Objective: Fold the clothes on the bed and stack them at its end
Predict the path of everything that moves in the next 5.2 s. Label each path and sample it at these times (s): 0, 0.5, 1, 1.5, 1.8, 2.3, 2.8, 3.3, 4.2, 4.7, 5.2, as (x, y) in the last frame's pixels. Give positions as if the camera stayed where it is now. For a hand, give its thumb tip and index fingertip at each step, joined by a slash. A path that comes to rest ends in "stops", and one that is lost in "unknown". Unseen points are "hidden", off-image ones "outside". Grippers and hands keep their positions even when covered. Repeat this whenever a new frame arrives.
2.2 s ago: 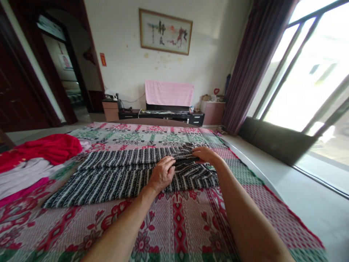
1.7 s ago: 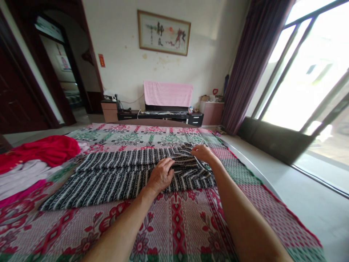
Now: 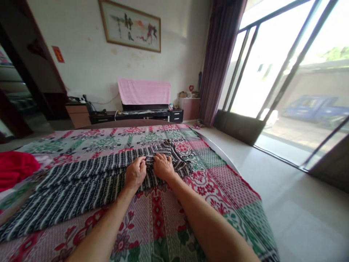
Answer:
black and white striped sweater: (109, 183) (113, 179) (119, 178) (129, 173) (131, 173) (135, 174) (132, 173) (139, 170) (145, 169) stops
left hand: (143, 161)/(146, 158) (144, 169)/(149, 165) (95, 176)/(98, 170) (43, 187)/(37, 193) (42, 183)/(37, 195) (45, 187)/(42, 193) (44, 182)/(42, 184) (72, 169)/(76, 167) (97, 173)/(99, 167) (88, 184)/(92, 182) (69, 192)/(74, 190)
right hand: (154, 163)/(153, 159) (155, 162)/(153, 158) (155, 162)/(153, 158) (156, 161)/(153, 158) (156, 161)/(153, 157) (124, 165)/(114, 160) (105, 163)/(103, 162) (110, 156)/(110, 155) (107, 160)/(105, 163) (100, 166)/(103, 162) (95, 176)/(95, 166)

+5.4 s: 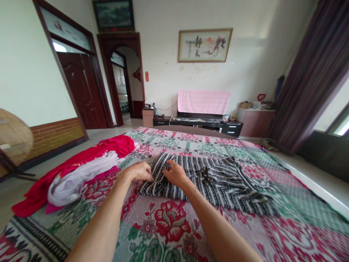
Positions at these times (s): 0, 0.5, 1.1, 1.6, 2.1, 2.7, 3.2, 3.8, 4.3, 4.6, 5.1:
black and white striped sweater: (206, 182) (206, 182) (208, 182) (213, 182) (214, 183) (212, 182) stops
left hand: (151, 180)/(150, 179) (154, 168)/(157, 163) (168, 171)/(167, 160) (173, 173)/(171, 162) (173, 176)/(172, 165) (170, 172)/(171, 167) (167, 171)/(167, 164) (162, 171)/(165, 164) (165, 173)/(158, 174) (162, 172)/(158, 176) (169, 172)/(168, 164)
right hand: (165, 171)/(166, 163) (168, 170)/(167, 163) (178, 169)/(176, 161) (188, 169)/(183, 162) (190, 163)/(187, 159) (183, 165)/(180, 161) (184, 165)/(185, 161) (184, 166)/(183, 165) (184, 165)/(181, 161) (183, 166)/(179, 162) (180, 166)/(177, 161)

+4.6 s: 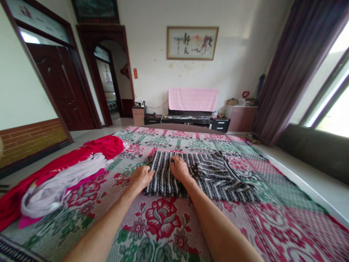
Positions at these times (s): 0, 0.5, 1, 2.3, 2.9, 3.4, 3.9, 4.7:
black and white striped sweater: (200, 176) (200, 176) (199, 176) (191, 175) (186, 177) (188, 177) (200, 178) (202, 178)
left hand: (153, 170)/(149, 175) (160, 170)/(159, 162) (154, 171)/(148, 177) (140, 183)/(132, 183) (145, 169)/(140, 173) (151, 160)/(148, 163) (177, 153)/(175, 155) (177, 154)/(177, 157)
right hand: (173, 163)/(170, 160) (171, 163)/(168, 159) (172, 164)/(167, 161) (159, 154)/(155, 151) (188, 156)/(184, 154) (205, 155)/(200, 153) (206, 157)/(202, 153) (203, 157)/(200, 154)

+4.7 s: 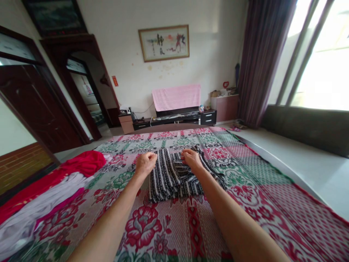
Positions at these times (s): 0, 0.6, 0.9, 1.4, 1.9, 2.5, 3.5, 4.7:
black and white striped sweater: (184, 175) (183, 175) (185, 174) (185, 174) (184, 174) (177, 175) (174, 178) (163, 184)
left hand: (156, 156)/(158, 159) (151, 164)/(154, 160) (162, 170)/(162, 164) (165, 171)/(166, 165) (163, 174)/(156, 182) (149, 171)/(153, 164) (144, 174)/(142, 175) (136, 175)/(128, 160)
right hand: (183, 154)/(181, 152) (173, 162)/(170, 155) (179, 165)/(177, 156) (181, 169)/(179, 158) (181, 167)/(176, 156) (176, 168)/(175, 161) (193, 160)/(193, 156) (174, 159)/(178, 164)

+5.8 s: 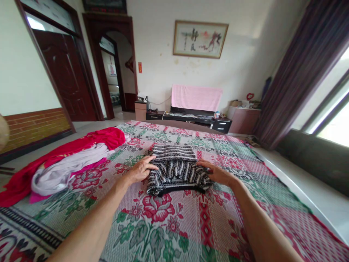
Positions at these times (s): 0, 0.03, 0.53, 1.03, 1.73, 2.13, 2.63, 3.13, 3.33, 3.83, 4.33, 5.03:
black and white striped sweater: (177, 170) (176, 170) (176, 169) (175, 150) (175, 154) (176, 155) (175, 157) (175, 168) (175, 168) (173, 165) (172, 168) (173, 168)
left hand: (146, 171)/(158, 170) (146, 172)/(158, 170) (151, 173)/(157, 173) (155, 150)/(155, 154) (154, 152)/(150, 157) (155, 155)/(152, 159) (154, 153)/(151, 157) (150, 159)/(147, 163) (154, 152)/(153, 150) (152, 152)/(152, 152) (152, 156)/(150, 151) (162, 160)/(165, 159)
right hand: (207, 176)/(196, 164) (208, 177)/(195, 165) (202, 173)/(196, 171) (195, 147)/(196, 153) (194, 152)/(196, 160) (193, 156)/(198, 161) (197, 158)/(202, 163) (202, 164)/(205, 170) (198, 158)/(194, 158) (193, 153)/(190, 151) (191, 158)/(188, 154) (173, 162)/(171, 162)

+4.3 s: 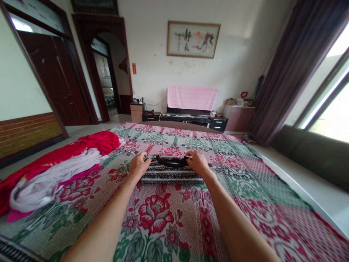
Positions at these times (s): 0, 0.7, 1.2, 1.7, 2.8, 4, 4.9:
left hand: (149, 159)/(147, 154) (159, 163)/(162, 162) (160, 162)/(162, 163) (157, 159)/(159, 160) (158, 162)/(160, 162) (141, 154)/(143, 157) (141, 154)/(141, 154)
right hand: (189, 159)/(186, 155) (171, 165)/(169, 165) (171, 166)/(169, 165) (171, 166)/(169, 165) (166, 163)/(163, 165) (166, 163)/(164, 165) (173, 166)/(172, 165)

